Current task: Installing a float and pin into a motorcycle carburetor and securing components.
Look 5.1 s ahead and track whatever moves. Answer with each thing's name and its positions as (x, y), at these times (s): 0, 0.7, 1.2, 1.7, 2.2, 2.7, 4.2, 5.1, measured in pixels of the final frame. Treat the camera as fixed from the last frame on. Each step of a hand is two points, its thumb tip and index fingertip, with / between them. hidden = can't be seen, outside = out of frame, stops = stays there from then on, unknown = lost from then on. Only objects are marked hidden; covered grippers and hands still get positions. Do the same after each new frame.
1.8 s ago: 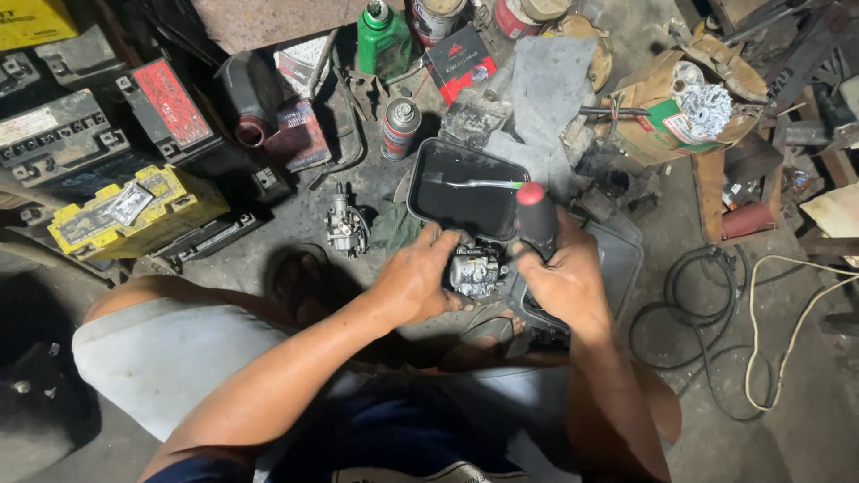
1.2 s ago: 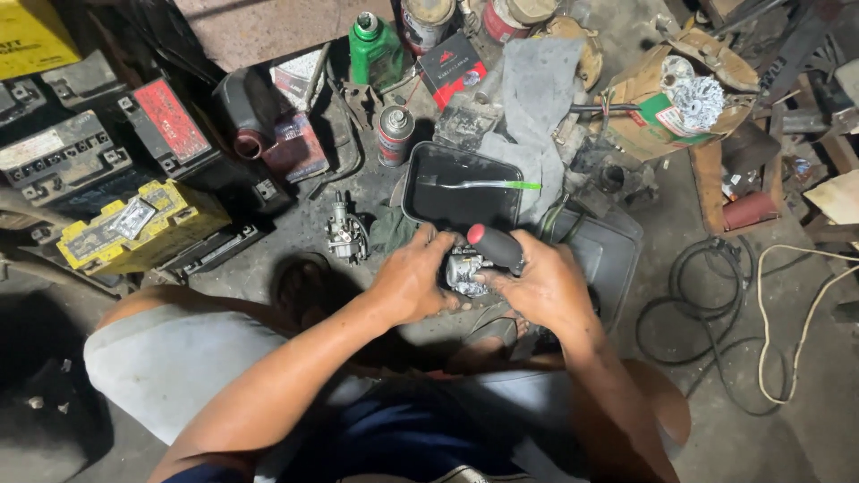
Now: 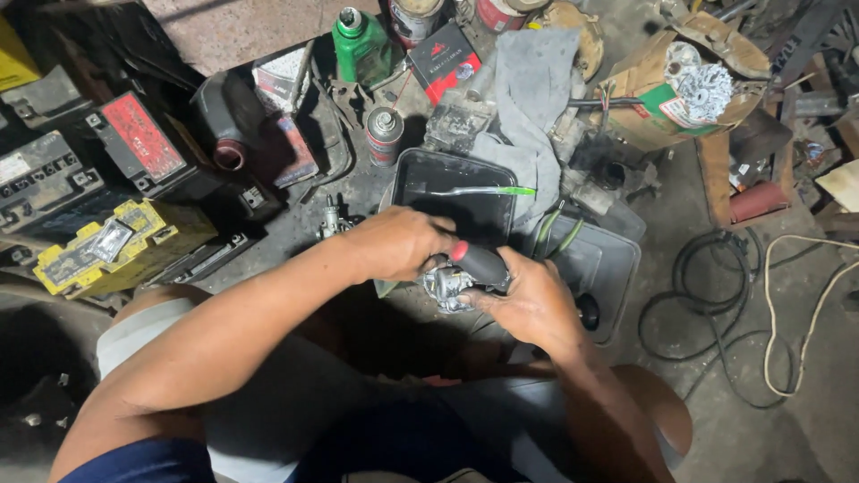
black and red screwdriver: (481, 263) (483, 260) (489, 255) (491, 272) (471, 323) (478, 321) (495, 303) (473, 322)
carburetor body with orange float: (447, 284) (447, 282) (457, 287) (454, 296) (458, 287) stops
metal carburetor float bowl: (447, 286) (446, 283) (457, 291) (454, 304) hidden hidden hidden (461, 290)
left hand: (433, 262)/(445, 255) (446, 254)/(461, 243) (463, 288)/(450, 275) (455, 304)/(443, 288) (455, 301)/(450, 290) (458, 307)/(453, 292) (453, 313)/(450, 297) (447, 326)/(463, 265)
right hand: (465, 300)/(487, 275) (466, 297)/(486, 272) (466, 296)/(486, 266) (464, 299)/(480, 271) (471, 304)/(465, 297) (479, 308)/(480, 296) (485, 319)/(499, 307) (499, 332)/(486, 300)

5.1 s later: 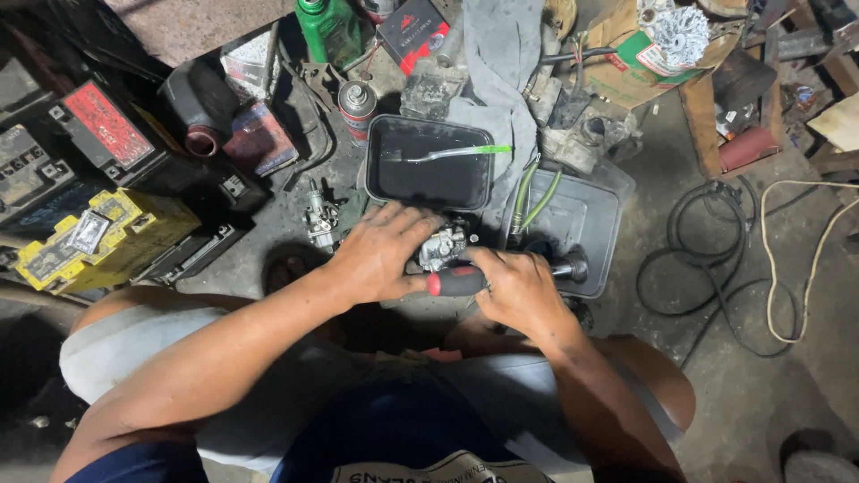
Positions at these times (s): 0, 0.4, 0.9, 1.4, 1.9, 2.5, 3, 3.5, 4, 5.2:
black and red screwdriver: (458, 282) (459, 276) (460, 282) (525, 239) (542, 217) (503, 229) (469, 245) (469, 243) (472, 238) (546, 221)
metal carburetor float bowl: (440, 248) (441, 246) (442, 247) (443, 248) (443, 248) (445, 237) (396, 166) (404, 160) stops
left hand: (430, 287)/(439, 223) (430, 286)/(436, 225) (429, 286)/(435, 225) (427, 284)/(433, 225) (430, 284)/(434, 227) (440, 273)/(436, 216) (411, 176)/(390, 156) (395, 176)/(380, 155) (411, 229)/(410, 192) (428, 283)/(426, 232)
right hand: (484, 290)/(468, 258) (483, 291)/(473, 259) (482, 285)/(468, 255) (529, 265)/(537, 241) (537, 240)/(538, 229) (495, 250)/(497, 239) (466, 268)/(469, 236) (471, 271)/(468, 236) (474, 262)/(474, 229) (521, 237)/(512, 230)

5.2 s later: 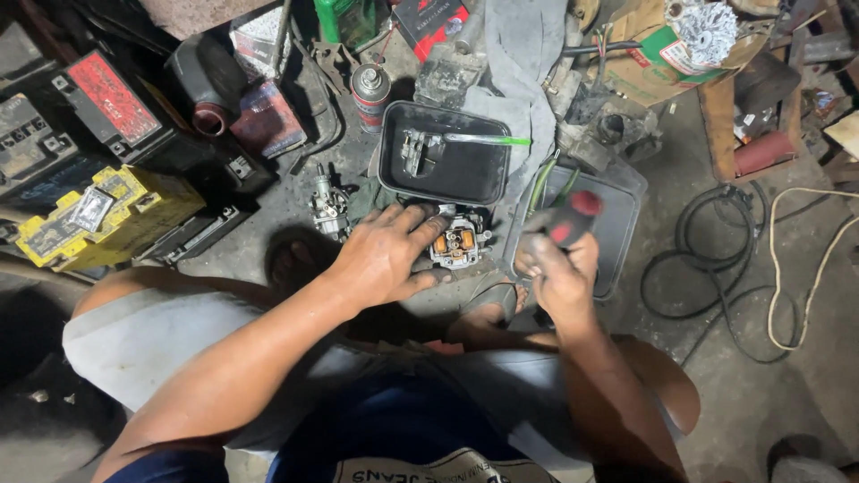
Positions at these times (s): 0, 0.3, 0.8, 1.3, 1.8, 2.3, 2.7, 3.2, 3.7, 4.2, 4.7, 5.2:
black and red screwdriver: (566, 221) (588, 237) (518, 232) (515, 249) (501, 285) (498, 301) (495, 300) (474, 280) (462, 276) (493, 263) stops
left hand: (439, 278)/(439, 226) (433, 284)/(440, 221) (434, 279)/(442, 217) (437, 278)/(441, 216) (435, 281)/(439, 216) (434, 285)/(445, 207) stops
right hand: (539, 237)/(529, 229) (608, 265)/(536, 237) (554, 247)/(477, 246) (537, 275)/(467, 254) (450, 276)/(485, 247) (533, 323)/(486, 311) (521, 322)/(483, 317) (485, 331)/(473, 264) (468, 306)/(468, 264) (514, 291)/(519, 244) (510, 288)/(502, 250) (504, 292)/(497, 254)

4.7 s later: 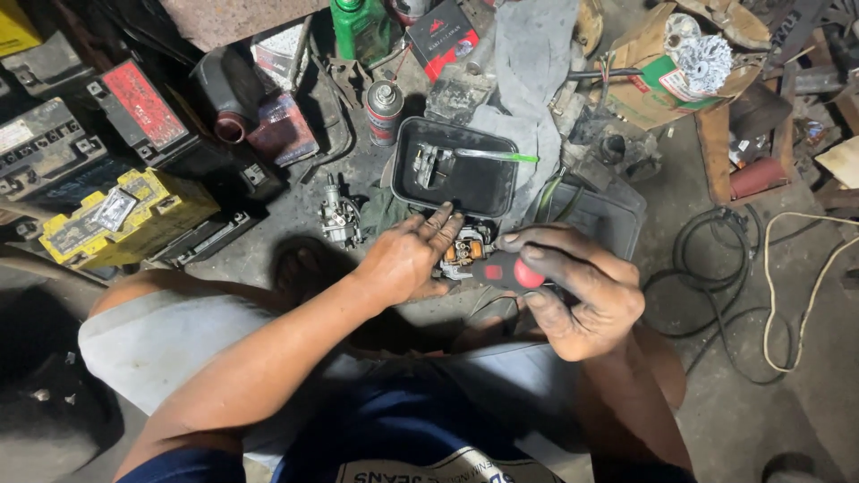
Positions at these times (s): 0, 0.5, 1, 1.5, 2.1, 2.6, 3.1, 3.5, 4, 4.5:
black and red screwdriver: (507, 271) (507, 272) (503, 268) (525, 266) (520, 233) (541, 209) (491, 237) (486, 238) (486, 247) (490, 249)
left hand: (443, 292)/(458, 215) (445, 291)/(458, 216) (443, 291)/(459, 217) (441, 293)/(458, 217) (441, 291)/(461, 214) (440, 290)/(459, 217) (442, 284)/(461, 212) (436, 276)/(443, 234) (444, 269)/(449, 235) (442, 270)/(445, 240)
right hand: (529, 293)/(521, 258) (523, 297)/(517, 261) (508, 291)/(512, 256) (534, 287)/(532, 240) (482, 257)/(495, 230) (519, 246)/(526, 230) (484, 270)/(484, 249) (484, 269)/(474, 246) (497, 272)/(482, 232) (501, 272)/(482, 233)

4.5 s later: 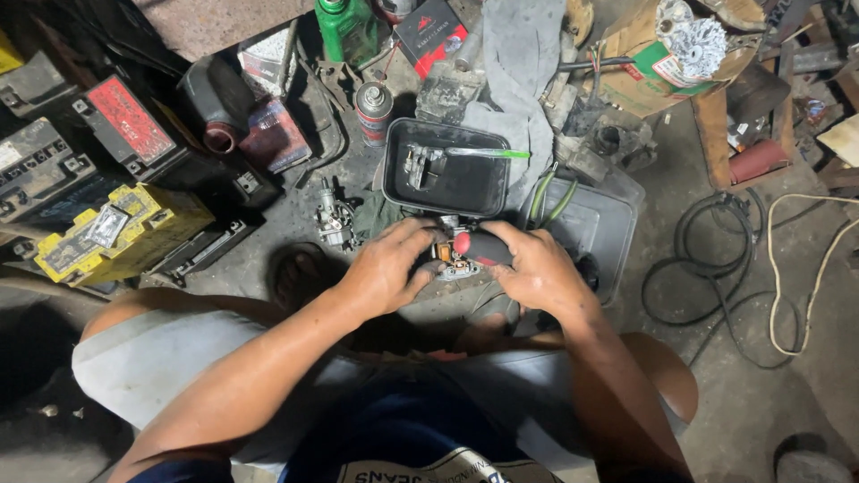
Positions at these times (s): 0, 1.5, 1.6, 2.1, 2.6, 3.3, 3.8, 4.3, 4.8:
black and red screwdriver: (482, 248) (552, 240) (554, 239) (549, 243) (526, 260) (487, 282) (499, 283) (497, 280) (499, 275)
right hand: (494, 271)/(473, 233) (566, 263)/(512, 247) (567, 263)/(513, 246) (562, 268)/(506, 247) (505, 294)/(482, 256) (469, 310)/(507, 281) (497, 320)/(509, 292) (501, 313)/(509, 273) (515, 301)/(512, 262)

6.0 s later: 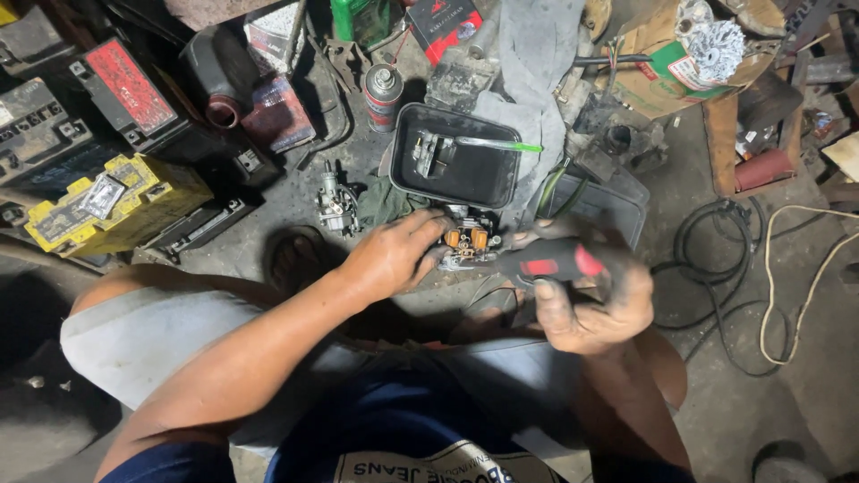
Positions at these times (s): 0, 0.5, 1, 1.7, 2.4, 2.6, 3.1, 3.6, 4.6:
black and red screwdriver: (548, 260) (530, 255) (531, 256) (536, 245) (542, 258) (542, 265) (526, 249) (536, 258) (534, 268)
left hand: (441, 251)/(447, 227) (440, 250)/(445, 227) (441, 250)/(454, 232) (451, 278)/(464, 234) (456, 275)/(461, 224) (458, 273)/(460, 225) (458, 272)/(456, 230) (440, 273)/(450, 232) (442, 251)/(442, 230)
right hand: (542, 288)/(572, 245) (522, 274)/(563, 230) (529, 277)/(567, 241) (539, 260)/(585, 225) (540, 279)/(589, 248) (536, 290)/(588, 258) (507, 266)/(554, 218) (508, 273)/(571, 224) (507, 288)/(564, 245)

